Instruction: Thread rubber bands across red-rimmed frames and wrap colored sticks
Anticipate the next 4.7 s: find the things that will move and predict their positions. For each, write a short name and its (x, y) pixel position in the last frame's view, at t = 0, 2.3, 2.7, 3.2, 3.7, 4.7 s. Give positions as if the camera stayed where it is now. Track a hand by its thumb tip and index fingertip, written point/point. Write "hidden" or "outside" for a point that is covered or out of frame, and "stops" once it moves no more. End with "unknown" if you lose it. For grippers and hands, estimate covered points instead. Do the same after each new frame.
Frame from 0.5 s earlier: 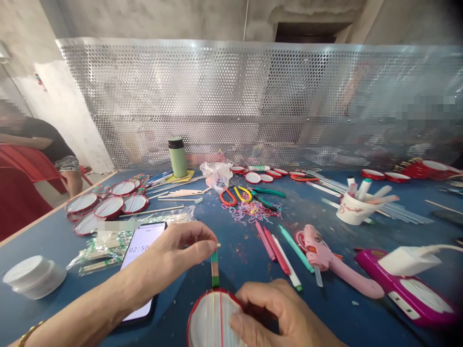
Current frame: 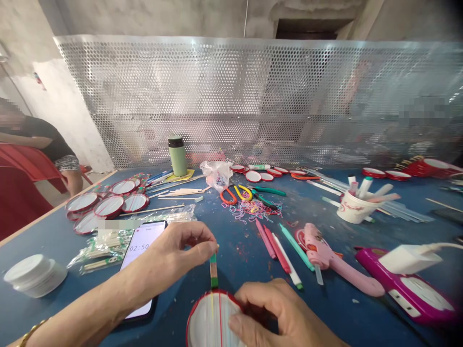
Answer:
red-rimmed frame with colored stick and strings: (216, 326) hidden (237, 275) (234, 281) (234, 279) (232, 288)
left hand: (222, 243)/(215, 258) (212, 226)/(214, 229) (222, 255)/(221, 277) (227, 259)/(220, 295) (226, 261)/(221, 296) (227, 267)/(217, 297)

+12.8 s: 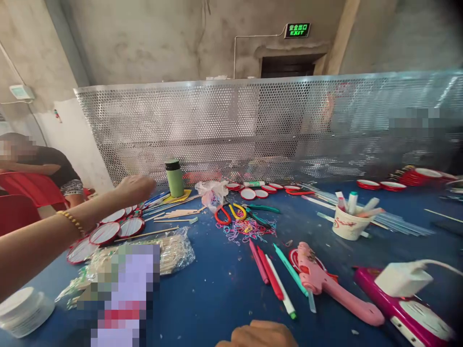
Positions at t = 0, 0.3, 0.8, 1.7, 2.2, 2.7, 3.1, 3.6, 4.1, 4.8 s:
red-rimmed round white frame: (247, 194) (247, 194) (243, 212) (226, 288) (222, 325) (212, 329) (210, 330) (209, 338) (210, 333) (208, 333)
pale purple rubber band: hidden hidden hidden hidden hidden hidden (236, 225) (227, 252) (208, 303) outside
left hand: (152, 191)/(149, 195) (229, 195)/(229, 199) (256, 204)/(255, 197) (217, 321)/(236, 323) outside outside outside (214, 346)/(207, 331) (198, 316)/(201, 330) (199, 325)/(199, 342)

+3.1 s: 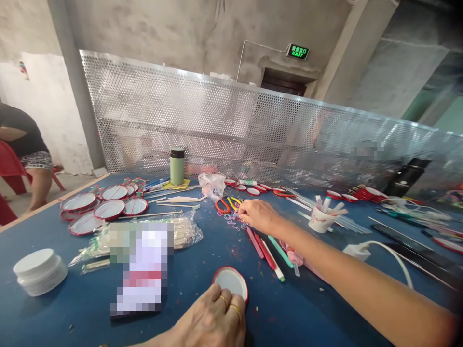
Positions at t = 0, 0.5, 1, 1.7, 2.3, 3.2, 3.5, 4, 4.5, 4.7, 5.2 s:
red-rimmed round white frame: (230, 286) (233, 289) (234, 286) (237, 283) (231, 301) (233, 306) (233, 304) (231, 293) (212, 241) stops
pale purple rubber band: (239, 214) (236, 233) (231, 266) (252, 297) (255, 264) hidden hidden (228, 269) (219, 241) (210, 247) (210, 248)
left hand: (239, 301)/(239, 321) (237, 294)/(232, 284) (222, 275)/(226, 285) (229, 278)/(231, 289) (215, 271)/(212, 282) (224, 284)/(231, 282) (227, 283)/(238, 282) (222, 270)/(230, 276) (209, 229)/(208, 228) (211, 229)/(208, 228) (211, 225)/(206, 227)
right hand: (242, 214)/(241, 218) (231, 261)/(235, 272) (231, 274)/(237, 282) (244, 291)/(235, 309) (245, 268)/(247, 275) (230, 328)/(235, 302) (230, 327)/(234, 299) (230, 272)/(243, 295) (228, 262)/(230, 268) (218, 281)/(210, 279) (221, 270)/(212, 268)

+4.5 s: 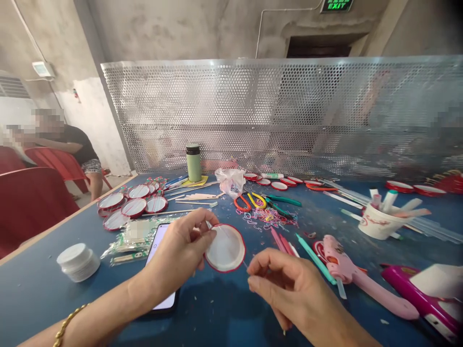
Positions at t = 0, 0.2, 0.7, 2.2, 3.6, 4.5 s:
red-rimmed round white frame: (224, 248) (230, 249) (227, 246) (254, 258) (243, 277) (244, 289)
pale purple rubber band: (233, 248) (222, 254) (222, 255) (249, 257) (237, 276) (237, 288)
left hand: (221, 234)/(220, 232) (222, 233)/(219, 232) (222, 230)/(217, 230) (250, 270)/(246, 279) (248, 266)/(236, 279) (244, 277)/(239, 291)
right hand: (243, 275)/(247, 281) (229, 298)/(223, 290) (233, 285)/(225, 278) (251, 255)/(250, 266) (246, 266)/(245, 275) (285, 208)/(280, 212)

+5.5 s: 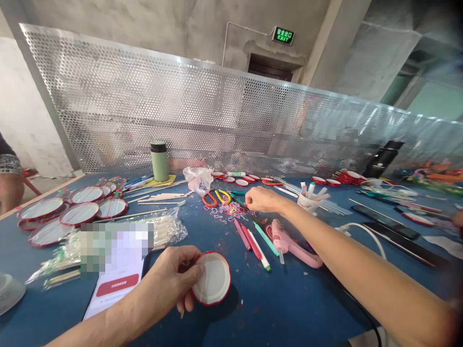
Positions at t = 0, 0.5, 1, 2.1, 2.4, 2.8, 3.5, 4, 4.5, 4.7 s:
red rubber band: hidden hidden hidden hidden hidden hidden hidden (241, 200) (226, 236) (214, 246)
left hand: (212, 267)/(206, 277) (213, 268)/(206, 280) (211, 271)/(206, 281) (210, 273)/(207, 284) (210, 272)/(206, 283) (213, 273)/(208, 284) (214, 273)/(208, 285) (214, 272)/(206, 283) (206, 274)/(214, 255) (200, 277)/(215, 258)
right hand: (252, 206)/(249, 210) (244, 201)/(243, 206) (235, 208)/(239, 210) (237, 200)/(233, 203) (237, 203)/(233, 206) (236, 196)/(238, 201) (244, 206)/(243, 208) (242, 200)/(242, 203) (229, 235)/(225, 242) (219, 242)/(216, 250)

